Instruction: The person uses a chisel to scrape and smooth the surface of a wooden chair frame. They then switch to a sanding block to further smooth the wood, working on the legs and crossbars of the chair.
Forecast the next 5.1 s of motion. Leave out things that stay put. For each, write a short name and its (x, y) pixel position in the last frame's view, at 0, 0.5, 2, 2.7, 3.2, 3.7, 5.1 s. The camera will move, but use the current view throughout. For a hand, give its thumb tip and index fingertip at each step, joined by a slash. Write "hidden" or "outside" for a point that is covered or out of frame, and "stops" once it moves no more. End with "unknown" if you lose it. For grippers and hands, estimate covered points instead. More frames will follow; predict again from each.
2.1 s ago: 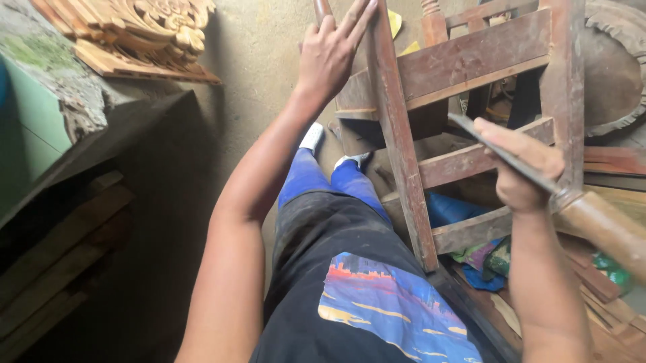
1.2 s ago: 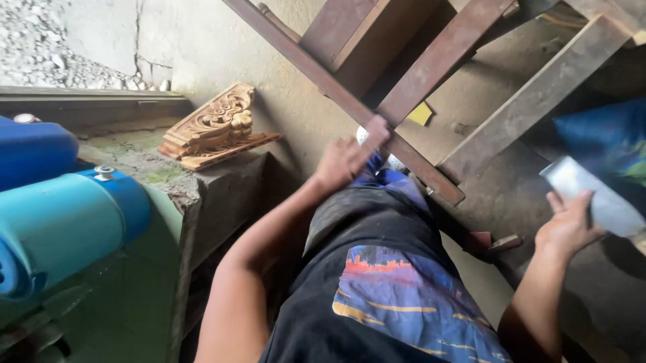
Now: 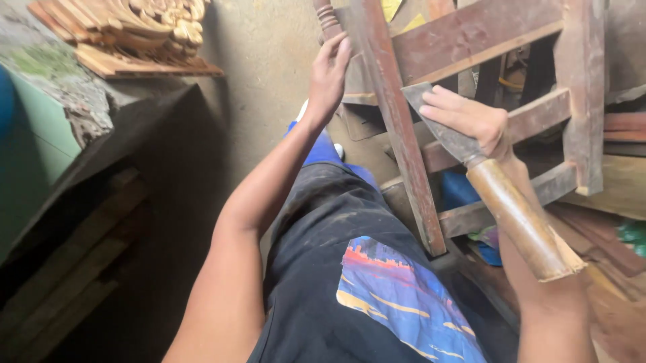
wide chisel with wooden handle: (482, 169) (460, 132) (473, 152) (472, 162) (483, 147) (476, 169) (422, 246)
folded red sandpaper: hidden (336, 27) (337, 21) (336, 20) hidden hidden (469, 220)
left hand: (348, 46)/(351, 35) (359, 17)/(350, 16) (363, 16)/(354, 21) (363, 15)/(350, 29) (366, 15)/(349, 33) (367, 18)/(357, 24) (451, 240)/(473, 227)
right hand: (441, 133)/(426, 113) (416, 102)/(402, 88) (429, 119)/(413, 108) (426, 127)/(412, 120) (431, 120)/(418, 109) (435, 131)/(419, 127) (404, 239)/(400, 244)

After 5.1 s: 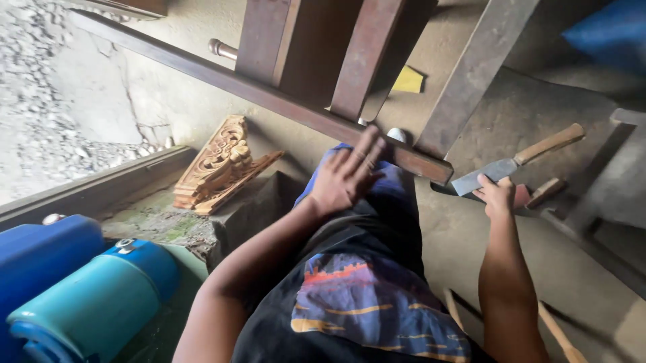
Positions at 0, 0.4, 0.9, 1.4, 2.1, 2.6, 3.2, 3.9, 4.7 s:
folded red sandpaper: (371, 138) (354, 127) (356, 161) (358, 199) (316, 156) (349, 164) (383, 174) (401, 179) (407, 186)
left hand: (375, 170)/(379, 141) (371, 157)/(364, 130) (412, 196)/(423, 182) (352, 180)/(356, 173) (190, 113)/(188, 64) (199, 101)/(191, 80) (203, 101)/(195, 79) stops
right hand: (481, 170)/(489, 177) (491, 163)/(497, 160) (507, 166)/(519, 166) (383, 209)/(431, 180) (303, 165)/(303, 154) (343, 166)/(339, 153) (366, 178)/(372, 163) (371, 178)/(378, 164) (379, 178)/(387, 170)

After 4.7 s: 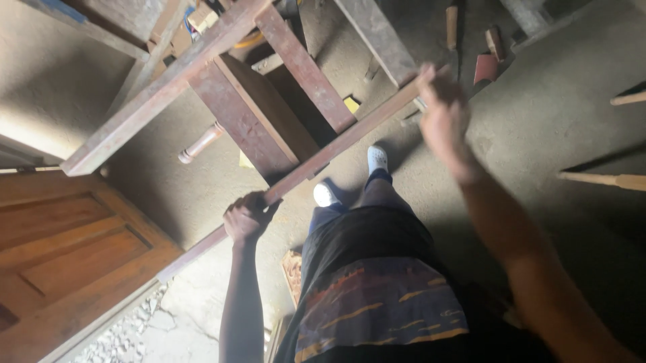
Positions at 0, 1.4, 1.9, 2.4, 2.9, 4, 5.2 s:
folded red sandpaper: (426, 79) (386, 121) (432, 78) (424, 82) (383, 120) (473, 73) (413, 104)
left hand: (280, 199)/(264, 196) (280, 207)/(265, 201) (281, 207)/(266, 199) (287, 197)/(270, 191) (288, 195)/(272, 188) (451, 109)/(453, 95) (424, 118)/(422, 118)
right hand: (409, 101)/(407, 87) (394, 98)/(400, 107) (428, 77)/(439, 90) (424, 73)/(436, 85) (393, 94)/(394, 111) (479, 58)/(477, 64) (482, 28)/(434, 56)

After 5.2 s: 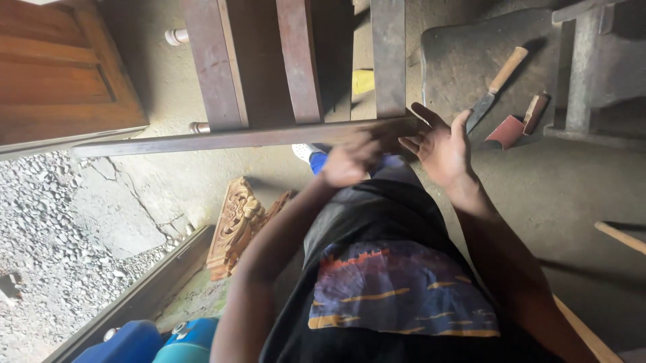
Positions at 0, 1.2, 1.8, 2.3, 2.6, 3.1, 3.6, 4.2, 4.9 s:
folded red sandpaper: (369, 143) (348, 136) (380, 126) (354, 130) (374, 132) (391, 128) (362, 138) (422, 160) (405, 139)
left hand: (368, 164)/(369, 162) (357, 162)/(362, 155) (385, 153)/(389, 150) (363, 151)/(372, 147) (383, 156)/(382, 147) (391, 157)/(398, 147) (377, 163)/(379, 158) (417, 185)/(410, 185) (185, 137)/(159, 128)
right hand: (469, 119)/(417, 111) (472, 122)/(419, 109) (469, 117)/(416, 109) (474, 116)/(418, 110) (469, 116)/(414, 109) (465, 122)/(415, 111) (467, 126)/(415, 111) (428, 158)/(422, 158) (388, 124)/(401, 121)

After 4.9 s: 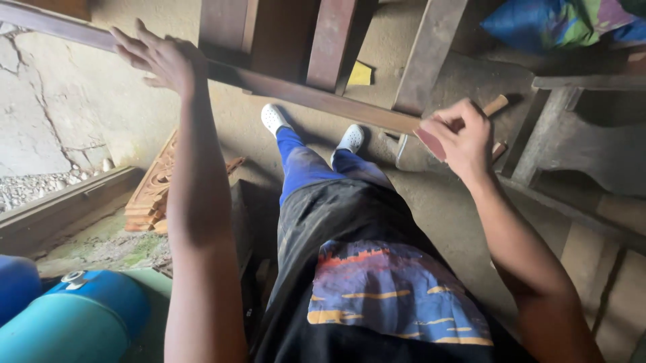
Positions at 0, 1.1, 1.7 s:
left hand: (167, 45)/(134, 18) (169, 47)/(155, 18) (171, 46)/(160, 21)
right hand: (420, 119)/(436, 121) (420, 123)/(437, 124) (433, 126)/(448, 130)

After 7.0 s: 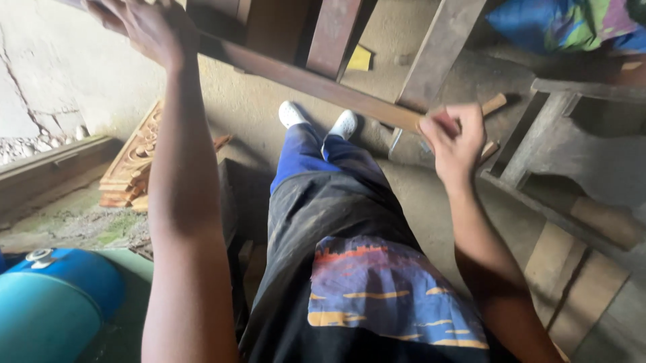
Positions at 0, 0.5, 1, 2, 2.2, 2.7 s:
folded red sandpaper: (442, 124) (442, 117) (413, 110) (397, 114) (476, 143) (332, 91)
right hand: (426, 112)/(447, 112) (410, 121)/(435, 109) (392, 120)/(419, 105) (387, 124)/(413, 114) (447, 122)/(463, 122) (308, 108)/(324, 91)

